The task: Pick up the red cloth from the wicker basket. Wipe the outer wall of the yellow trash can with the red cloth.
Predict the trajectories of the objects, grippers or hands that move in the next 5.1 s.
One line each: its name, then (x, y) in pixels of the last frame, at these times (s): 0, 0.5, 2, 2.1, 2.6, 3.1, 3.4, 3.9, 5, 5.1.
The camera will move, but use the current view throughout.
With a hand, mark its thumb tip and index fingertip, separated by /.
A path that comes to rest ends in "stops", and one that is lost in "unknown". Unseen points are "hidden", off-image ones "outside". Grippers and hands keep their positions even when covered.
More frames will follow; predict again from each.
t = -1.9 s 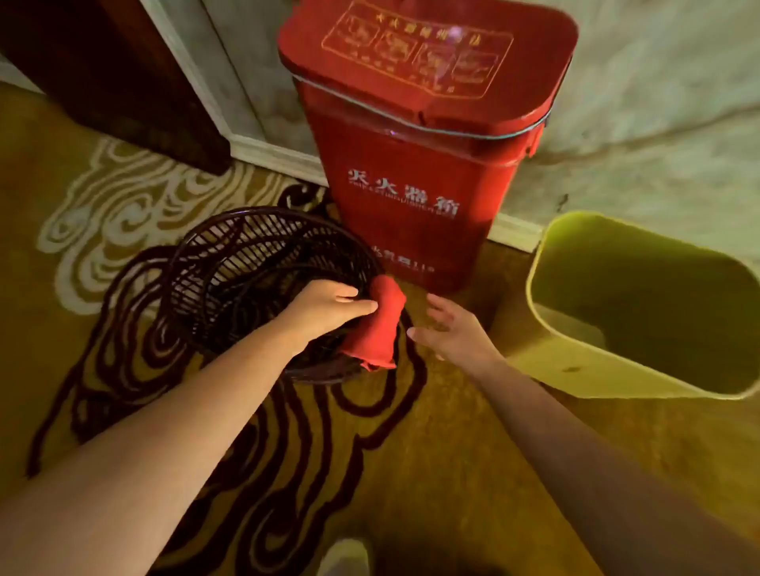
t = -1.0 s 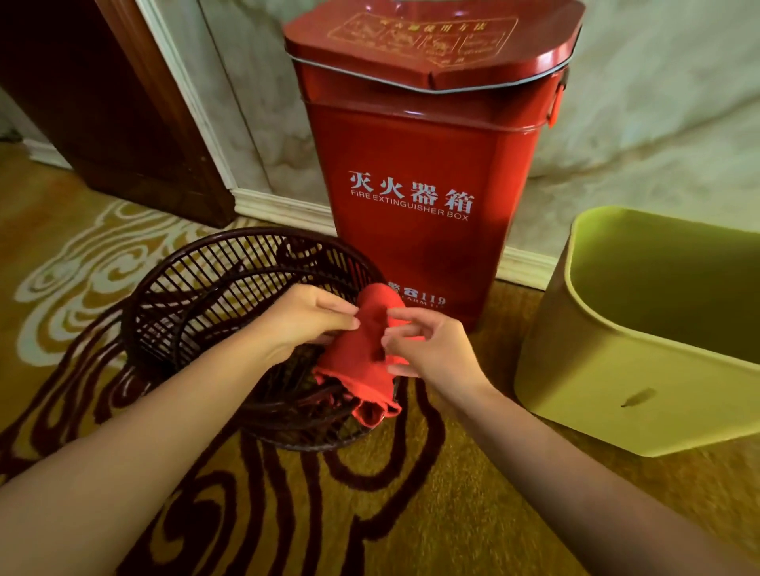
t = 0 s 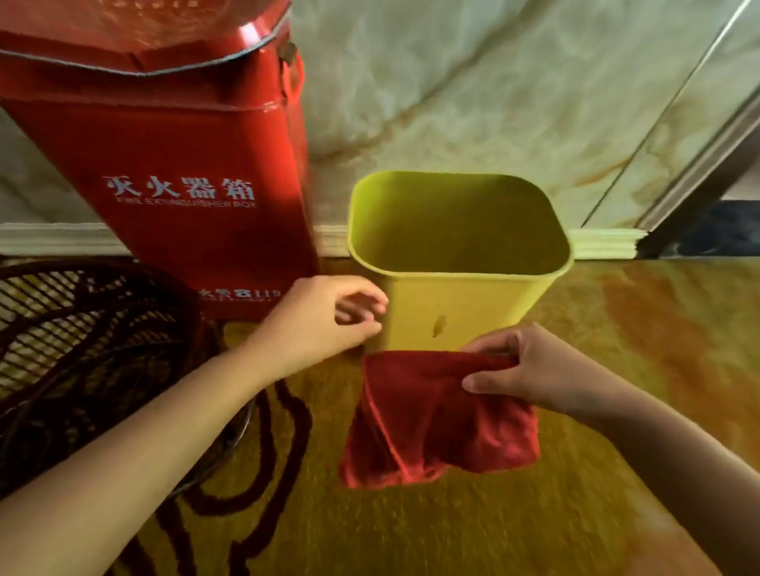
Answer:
red cloth: (437, 416) (580, 382) (464, 302) (429, 292) (492, 278) (519, 280) (523, 281) (557, 269) (515, 224) (498, 202)
yellow trash can: (454, 261) (443, 287) (431, 321) (436, 316) (459, 313) (443, 303) (430, 308) (480, 290) (446, 281) (444, 289)
left hand: (380, 327)/(394, 306) (417, 249)/(428, 241) (359, 316)/(377, 249) (352, 307)/(375, 248) (415, 285)/(442, 221) (406, 263)/(440, 172) (371, 266)/(407, 229) (511, 213)/(527, 199) (424, 216)/(485, 153) (415, 208)/(480, 148)
right hand: (458, 384)/(448, 370) (616, 355)/(618, 344) (400, 310)/(420, 265) (362, 314)/(374, 260) (439, 288)/(460, 240) (449, 308)/(470, 252) (459, 305)/(481, 254) (556, 264)/(554, 241) (480, 236)/(511, 182) (446, 226)/(470, 171)

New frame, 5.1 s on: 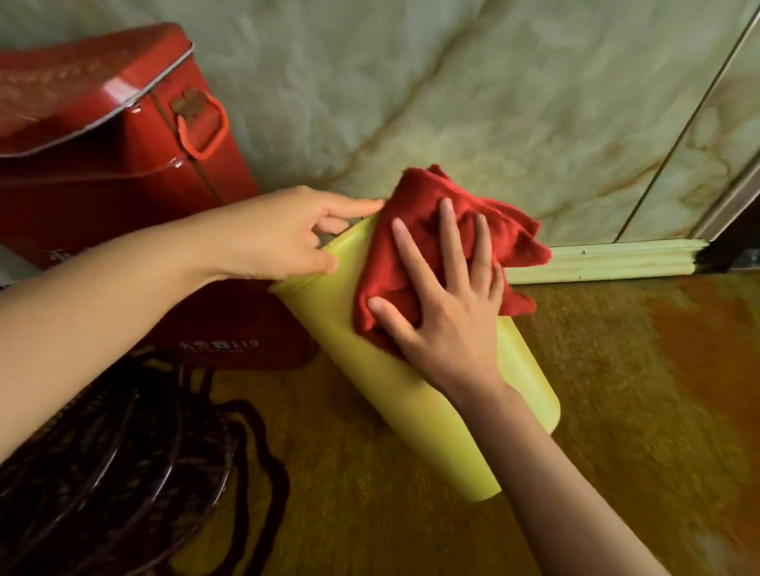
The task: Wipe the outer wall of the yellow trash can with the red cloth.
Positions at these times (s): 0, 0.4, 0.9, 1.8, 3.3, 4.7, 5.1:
red cloth: (442, 255) (515, 326) (521, 327) (550, 275) (475, 301) (574, 309) (539, 280)
yellow trash can: (416, 344) (422, 332) (438, 326) (459, 308) (416, 329) (471, 318) (480, 295)
left hand: (339, 269)/(403, 193) (382, 256)/(425, 184) (420, 244)/(470, 187) (443, 268)/(455, 239) (383, 275)/(403, 261) (503, 252)/(491, 248) (450, 231)/(408, 237)
right hand: (374, 292)/(405, 218) (461, 317)/(502, 262) (446, 339)/(495, 275) (495, 298)/(553, 231) (414, 307)/(443, 259) (561, 299)/(589, 257) (479, 282)/(530, 233)

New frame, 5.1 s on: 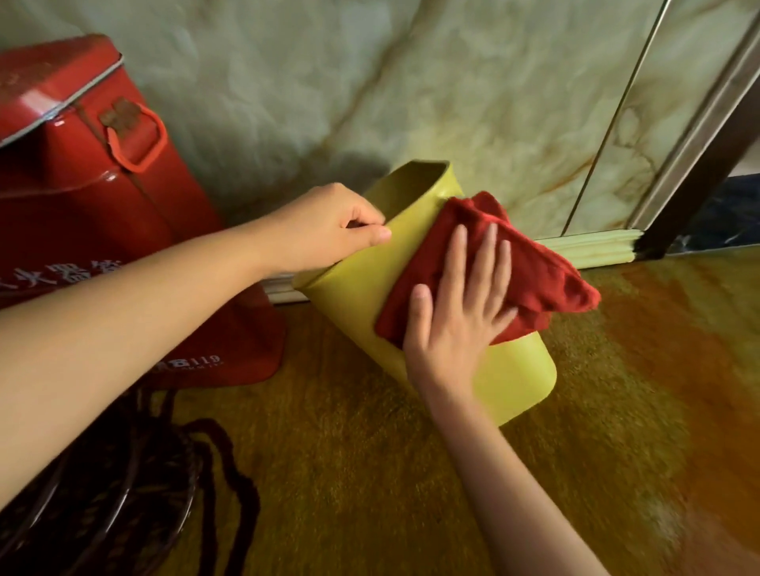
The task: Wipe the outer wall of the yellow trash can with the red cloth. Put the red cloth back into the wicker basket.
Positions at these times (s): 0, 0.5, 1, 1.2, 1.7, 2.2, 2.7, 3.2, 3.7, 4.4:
red cloth: (477, 273) (516, 335) (520, 316) (517, 342) (414, 383) (414, 382) (395, 412) (351, 449) (169, 480) outside
yellow trash can: (425, 291) (402, 260) (396, 260) (400, 267) (345, 276) (341, 287) (345, 290) (348, 282) stops
left hand: (391, 231)/(349, 239) (374, 209)/(351, 235) (377, 217)/(364, 228) (385, 233)/(404, 209) (312, 293)/(341, 286) (235, 320)/(268, 319) (216, 326)/(247, 315) (299, 442)/(301, 412) (154, 453)/(165, 437) outside
right hand: (422, 278)/(467, 229) (498, 314)/(531, 292) (509, 288)/(532, 268) (513, 314)/(535, 300) (421, 363)/(450, 346) (395, 407)/(399, 358) (382, 433)/(380, 379) (344, 449)/(348, 389) (175, 466)/(183, 396) (8, 457)/(10, 426)

